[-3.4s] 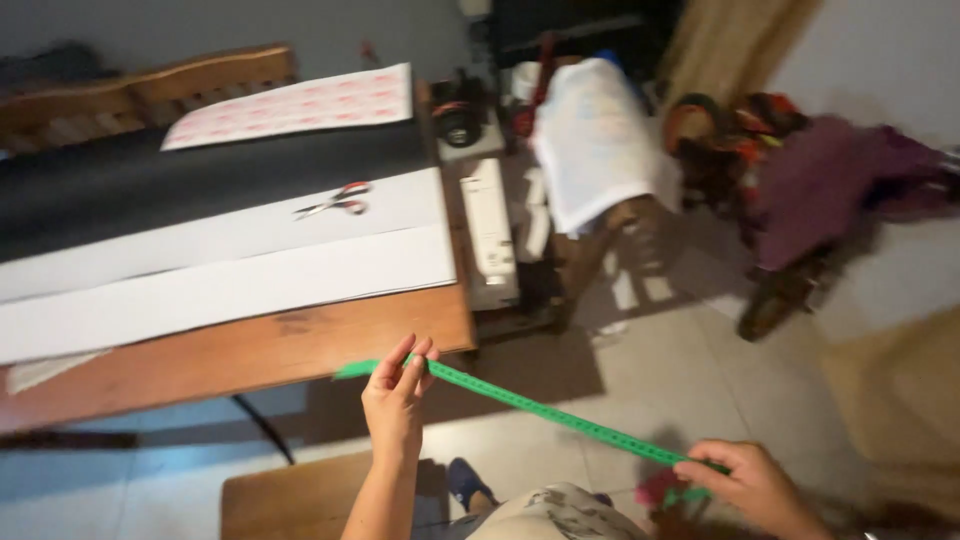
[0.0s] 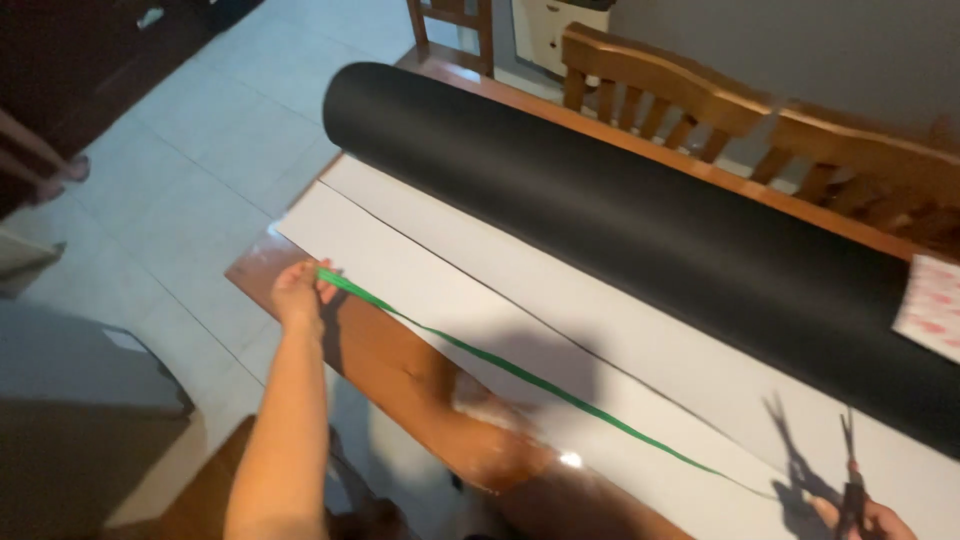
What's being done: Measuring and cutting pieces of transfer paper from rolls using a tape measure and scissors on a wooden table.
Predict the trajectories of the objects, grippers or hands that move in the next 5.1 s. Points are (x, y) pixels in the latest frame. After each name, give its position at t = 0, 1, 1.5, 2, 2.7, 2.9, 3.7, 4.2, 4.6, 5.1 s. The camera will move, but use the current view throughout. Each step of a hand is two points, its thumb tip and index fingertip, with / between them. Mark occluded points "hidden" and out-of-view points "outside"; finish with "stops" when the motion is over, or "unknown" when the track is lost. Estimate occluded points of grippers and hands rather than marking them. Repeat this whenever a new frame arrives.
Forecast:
green tape measure: (518, 372) (404, 292) (416, 292) (406, 288) (369, 278) (372, 281) (367, 268) (385, 287) (448, 321) (492, 354)
red and black scissors: hidden (347, 239) (374, 237) (369, 231) (305, 197) (312, 201) (306, 192) (329, 205) (410, 252) (472, 294)
left hand: (314, 263)/(313, 264) (292, 216)/(303, 223) (344, 258)/(341, 251) (329, 257)/(332, 245) (304, 222)/(305, 217) (305, 223)/(304, 220) (292, 215)/(291, 216) (298, 223)/(296, 223) (305, 228)/(300, 226) (295, 222)/(292, 220)

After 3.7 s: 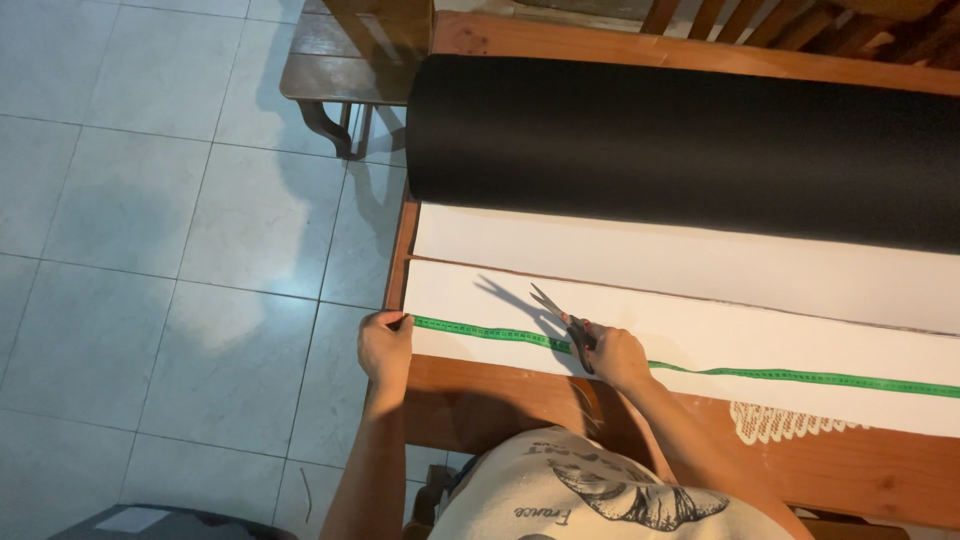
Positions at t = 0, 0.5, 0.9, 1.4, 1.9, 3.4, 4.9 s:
green tape measure: (558, 343) (588, 355) (677, 358) (736, 368) (729, 372) (762, 372) (769, 372)
red and black scissors: (571, 326) (605, 330) (744, 353) (765, 354) (744, 360) (739, 468) (718, 441)
left hand: (411, 321)/(404, 320) (407, 321)/(404, 323) (397, 318)/(392, 319) (393, 320)/(389, 319) (391, 318)/(392, 316) (701, 391)/(712, 381) (701, 393)/(711, 380)
right hand: (584, 354)/(584, 332) (621, 357)/(617, 336) (721, 356)/(727, 359) (795, 375)/(773, 362) (782, 381)/(766, 362) (728, 481)/(748, 527) (712, 461)/(710, 490)

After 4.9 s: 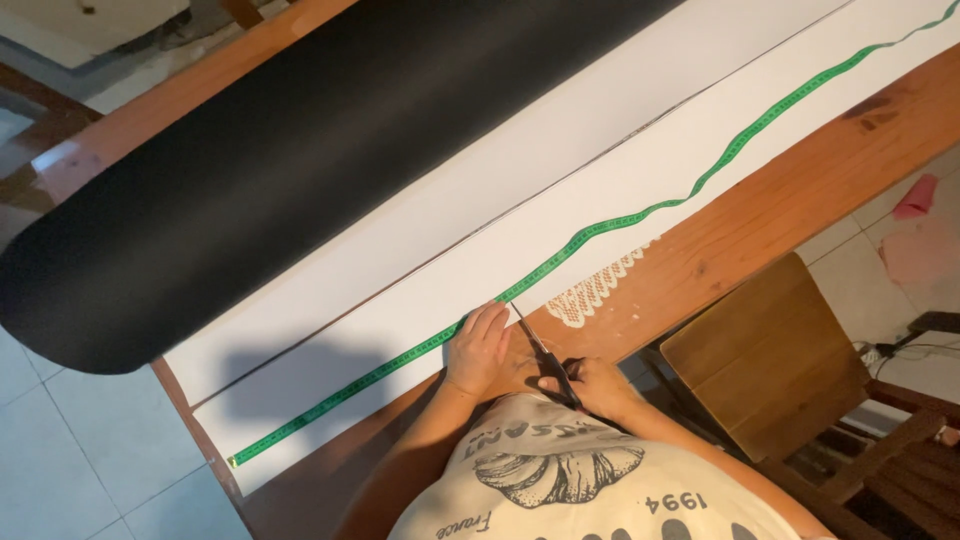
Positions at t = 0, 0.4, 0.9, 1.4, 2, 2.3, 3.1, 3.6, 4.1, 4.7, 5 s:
green tape measure: (558, 258) (557, 257) (565, 249) (561, 251) (563, 247) (563, 246) (553, 191) stops
red and black scissors: (546, 355) (547, 359) (541, 346) (536, 343) (535, 340) (534, 338) (530, 340) (528, 333) (523, 324) (521, 318) (520, 314)
left hand: (510, 325)/(508, 310) (510, 322)/(507, 309) (511, 323)/(507, 309) (512, 321)/(507, 307) (513, 319)/(506, 305) (493, 307)/(487, 292) (486, 292)/(469, 257) (484, 291)/(463, 255) stops
right hand: (547, 380)/(565, 399) (544, 387)/(563, 398) (530, 377)/(564, 397) (528, 368)/(560, 389) (527, 361)/(557, 382) (524, 368)/(553, 390) (523, 367)/(547, 388) (516, 358)/(546, 380) (510, 349)/(539, 367) (507, 342)/(536, 362) (498, 337)/(529, 358)

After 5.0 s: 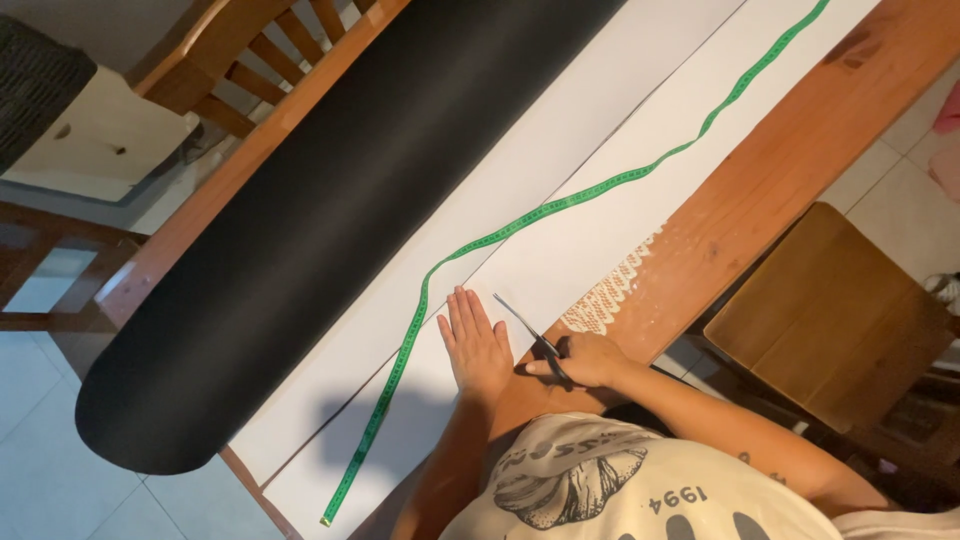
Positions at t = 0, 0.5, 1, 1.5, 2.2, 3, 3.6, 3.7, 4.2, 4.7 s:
red and black scissors: (538, 339) (534, 334) (528, 328) (526, 324) (525, 323) (520, 322) (518, 315) (519, 314) (519, 320) (543, 359)
left hand: (501, 322)/(470, 293) (501, 322)/(471, 293) (502, 323)/(470, 293) (503, 323)/(470, 293) (499, 322)/(467, 293) (492, 283)/(487, 280) (494, 286)/(487, 281) (493, 286)/(486, 280) (496, 295)/(493, 288) (449, 325)/(441, 305)
right hand: (521, 368)/(558, 380) (526, 360)/(555, 375) (515, 359)/(548, 368) (513, 351)/(549, 360) (521, 342)/(549, 366) (506, 358)/(547, 374) (507, 347)/(541, 356) (506, 347)/(541, 357) (509, 353)/(547, 363) (532, 393)/(556, 386)

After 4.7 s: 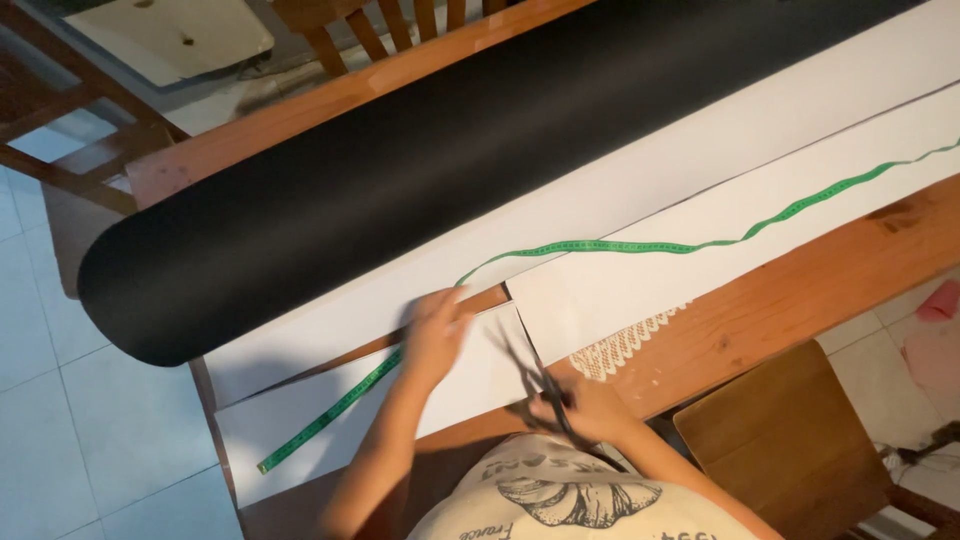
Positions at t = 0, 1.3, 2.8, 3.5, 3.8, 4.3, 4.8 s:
green tape measure: (585, 245) (585, 245) (704, 235) (815, 184) (754, 206) (736, 214) (740, 224)
red and black scissors: (543, 380) (669, 291) (717, 211) (687, 213) (594, 288) (579, 297) (565, 296)
short white paper piece: (375, 402) (392, 416) (335, 167) stops
left hand: (463, 317)/(463, 295) (90, 479)/(81, 437) unknown
right hand: (526, 407)/(542, 409) (614, 350)/(625, 307) (760, 218)/(735, 195) (733, 222)/(713, 189) (623, 292)/(602, 282) (617, 296)/(600, 295) (604, 294)/(587, 292)

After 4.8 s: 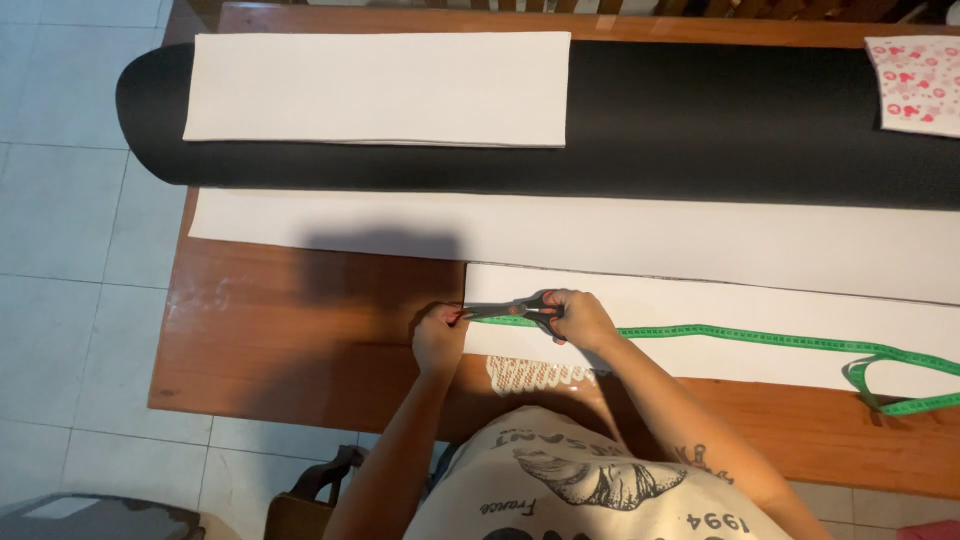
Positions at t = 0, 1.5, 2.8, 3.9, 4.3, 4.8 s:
green tape measure: (713, 332) (740, 357) (720, 369) (582, 348) (587, 346) (617, 347)
red and black scissors: (522, 309) (569, 313) (588, 321) (584, 332) (581, 329) (623, 306)
long white paper strip: (720, 332) (720, 332) (701, 340) (599, 341) stops
left hand: (467, 316)/(460, 313) (468, 316)/(461, 318) (361, 326)/(357, 332) (276, 322)/(274, 326) (502, 396)/(508, 367) (559, 377)/(569, 350)
right hand: (556, 326)/(544, 316) (605, 335)/(594, 320) (612, 340)/(607, 320) (624, 348)/(613, 333) (621, 345)/(613, 334) (648, 339)/(652, 314)

